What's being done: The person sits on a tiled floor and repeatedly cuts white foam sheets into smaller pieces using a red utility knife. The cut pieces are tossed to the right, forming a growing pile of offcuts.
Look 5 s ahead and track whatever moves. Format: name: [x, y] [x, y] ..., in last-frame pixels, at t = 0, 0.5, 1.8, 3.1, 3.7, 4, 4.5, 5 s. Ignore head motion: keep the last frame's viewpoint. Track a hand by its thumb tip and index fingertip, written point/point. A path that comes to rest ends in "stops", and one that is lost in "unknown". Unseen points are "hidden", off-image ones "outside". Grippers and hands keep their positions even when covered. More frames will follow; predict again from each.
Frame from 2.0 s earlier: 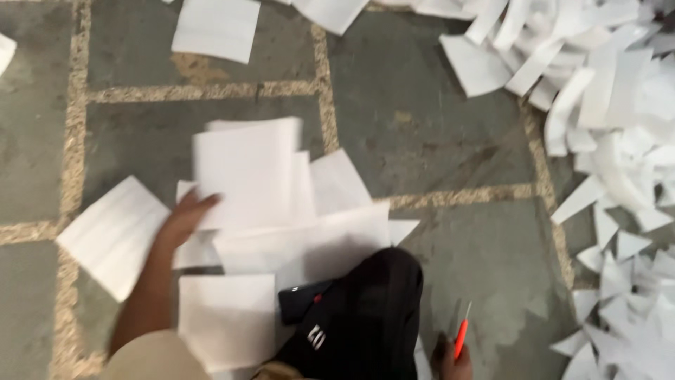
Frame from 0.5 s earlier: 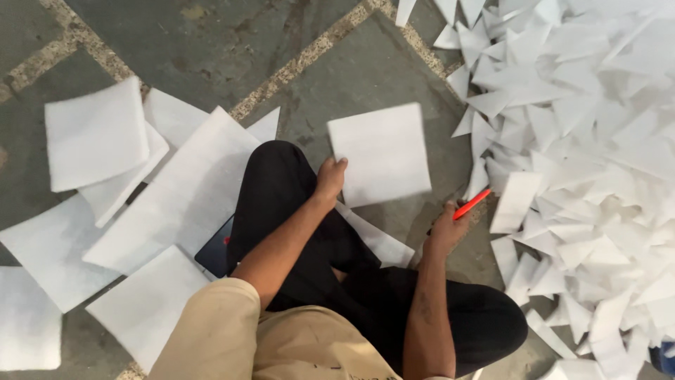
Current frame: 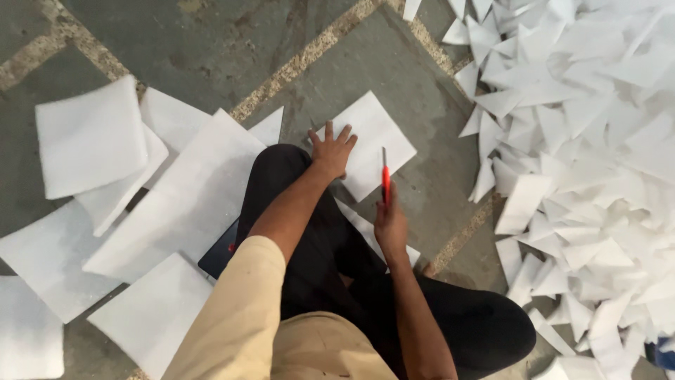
red utility knife: [386, 182] [373, 107] [376, 185] [374, 215] [376, 122] [374, 120] [369, 214] [371, 188]
left hand: [342, 174]/[353, 132] [350, 151]/[357, 129] [347, 163]/[357, 129] [358, 170]/[355, 132] [349, 164]/[356, 126] [350, 162]/[356, 126] [355, 172]/[356, 128] [352, 157]/[358, 133]
right hand: [380, 201]/[394, 180] [371, 135]/[378, 109] [375, 209]/[382, 187] [376, 239]/[380, 215] [374, 144]/[380, 123] [373, 143]/[379, 122] [370, 237]/[375, 212] [370, 207]/[378, 184]

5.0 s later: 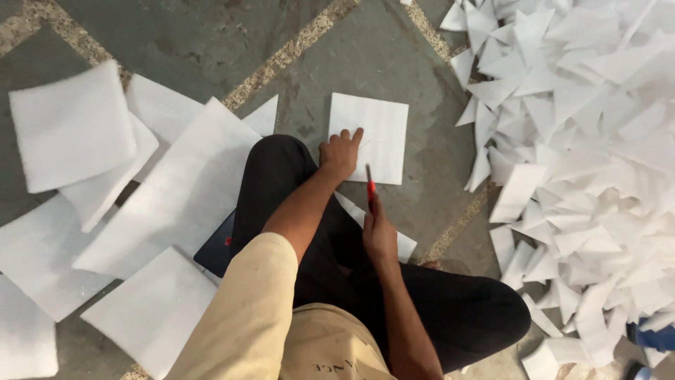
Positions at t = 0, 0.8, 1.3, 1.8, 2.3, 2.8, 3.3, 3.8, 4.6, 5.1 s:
red utility knife: [371, 190] [379, 129] [406, 188] [413, 174] [400, 180] [382, 215] [370, 229] [418, 228] [455, 238] [452, 216]
white square foam sheet: [367, 138] [374, 139] [382, 151] [370, 174] [362, 175] [357, 192] [350, 230] [321, 196] hidden hidden
left hand: [351, 156]/[358, 131] [357, 143]/[364, 125] [366, 156]/[374, 144] [354, 155]/[342, 135] [367, 161]/[360, 147] [349, 167]/[345, 154] [345, 248]/[351, 216] [327, 197]/[327, 179] [517, 232]/[575, 171] [167, 131]/[89, 112]
right hand: [369, 210]/[378, 186] [378, 159]/[381, 127] [397, 205]/[404, 196] [397, 182]/[395, 187] [380, 183]/[381, 177] [361, 219]/[372, 221] [354, 245]/[369, 219] [393, 228]/[398, 235] [448, 226]/[436, 218] [437, 200]/[430, 199]

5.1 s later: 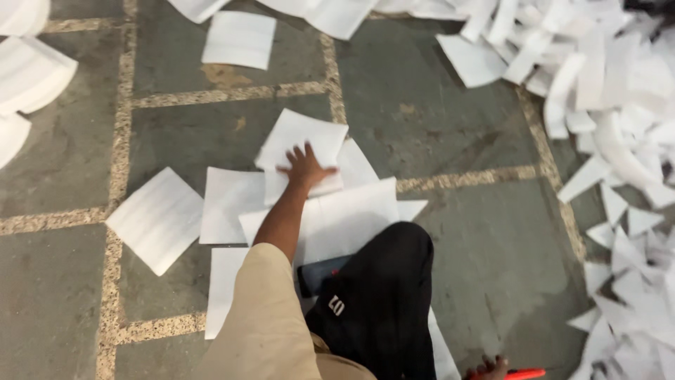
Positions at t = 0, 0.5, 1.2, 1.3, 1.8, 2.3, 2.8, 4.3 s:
red utility knife: [522, 375] [513, 369] outside outside outside [477, 301] [490, 242] [484, 251]
white square foam sheet: [302, 147] [421, 161] [484, 336] [477, 339] [479, 269] [483, 264] [477, 263] [475, 258]
left hand: [340, 174]/[307, 142] [416, 183]/[430, 168] [493, 298]/[483, 273] [490, 298]/[477, 302] [442, 253]/[418, 232] [444, 271]/[464, 251] [454, 261]/[465, 250] [445, 264]/[462, 246]
right hand: [511, 347]/[502, 346] [497, 340]/[499, 337] outside outside/[495, 377] outside [463, 317]/[486, 306] [479, 263]/[494, 246] [474, 270]/[488, 253]

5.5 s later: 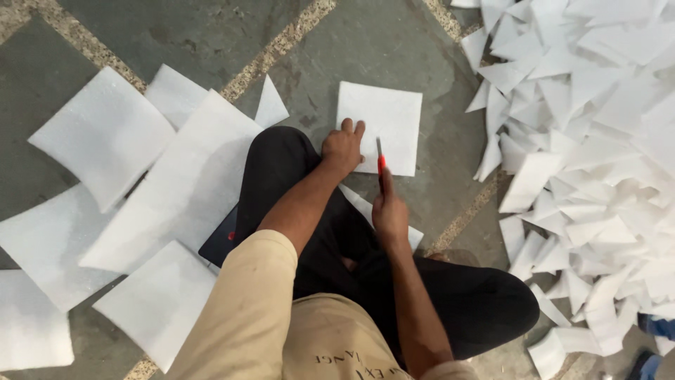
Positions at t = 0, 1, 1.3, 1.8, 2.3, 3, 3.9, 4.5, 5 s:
red utility knife: [382, 166] [376, 212] [377, 199] [387, 112] [382, 182] [428, 170] [402, 187] [393, 213] [422, 201]
white square foam sheet: [378, 129] [378, 131] [376, 124] [377, 132] [380, 130] [384, 160] [376, 180] [373, 213] [392, 233]
left hand: [363, 161]/[359, 122] [360, 156]/[360, 124] [358, 145]/[361, 133] [362, 160]/[368, 119] [362, 150]/[371, 116] [360, 149]/[352, 123] [373, 160]/[367, 144] [362, 229]/[370, 190] [388, 250]/[404, 193]
right hand: [380, 195]/[388, 166] [378, 242]/[382, 214] [378, 229]/[384, 201] [385, 143]/[390, 116] [383, 212]/[385, 184] [412, 174]/[411, 179] [379, 198]/[382, 193] [373, 233]/[388, 205] [417, 214]/[411, 205]

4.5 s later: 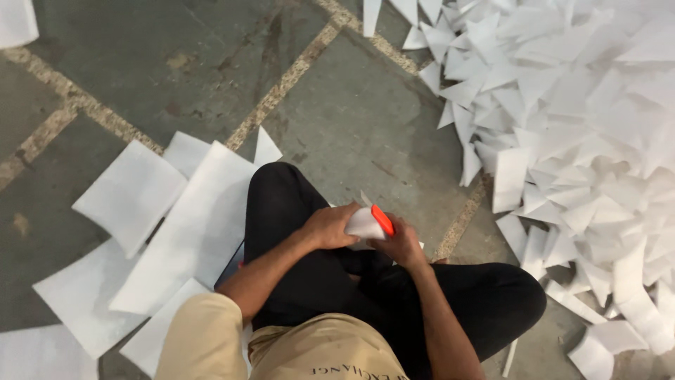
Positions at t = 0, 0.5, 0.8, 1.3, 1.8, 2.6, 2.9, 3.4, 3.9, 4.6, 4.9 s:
red utility knife: [382, 220] [407, 205] [466, 225] [472, 216] [461, 209] [470, 185] [467, 209] [465, 214] [492, 205] [396, 192] [376, 162]
white square foam sheet: [364, 224] [386, 238] [375, 258] hidden hidden hidden hidden hidden hidden hidden hidden
white square foam sheet: [131, 195] [131, 195] [131, 195] [131, 195] [138, 200] [400, 216] [400, 206] [399, 222] [388, 175] [363, 165] [364, 160]
left hand: [356, 240]/[357, 205] [382, 252]/[387, 200] [372, 271]/[404, 232] [471, 136]/[478, 86] [194, 210]/[159, 182] [368, 239]/[377, 240] [351, 202]/[374, 195] [379, 182]/[376, 192] [344, 162]/[344, 158] [341, 189]/[348, 149] [349, 178]/[356, 147]
right hand: [368, 241]/[376, 214] [403, 216]/[399, 212] [472, 223]/[455, 212] [481, 213]/[457, 207] [460, 204]/[444, 203] [460, 197]/[451, 196] [445, 214]/[448, 210] [449, 219]/[436, 213] [465, 202]/[469, 199] [393, 213]/[405, 193] [376, 186]/[382, 162]

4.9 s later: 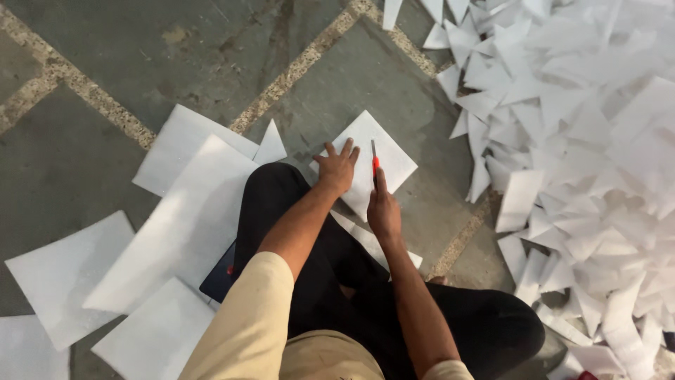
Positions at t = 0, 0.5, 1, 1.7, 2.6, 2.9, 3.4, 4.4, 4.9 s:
red utility knife: [376, 167] [366, 124] [370, 231] [369, 167] [371, 248] [374, 215] [369, 150] [373, 207] [370, 142]
left hand: [345, 178]/[356, 146] [350, 168]/[356, 145] [349, 171]/[356, 146] [347, 190]/[351, 148] [350, 191]/[355, 150] [356, 195]/[349, 162] [351, 195]/[352, 152] [349, 183]/[355, 156] [350, 177]/[356, 151]
right hand: [373, 193]/[382, 167] [364, 148]/[369, 125] [369, 258]/[374, 231] [369, 190]/[375, 165] [372, 273]/[376, 246] [373, 241]/[381, 216] [368, 175]/[372, 152] [372, 232]/[380, 207] [369, 167]/[374, 145]

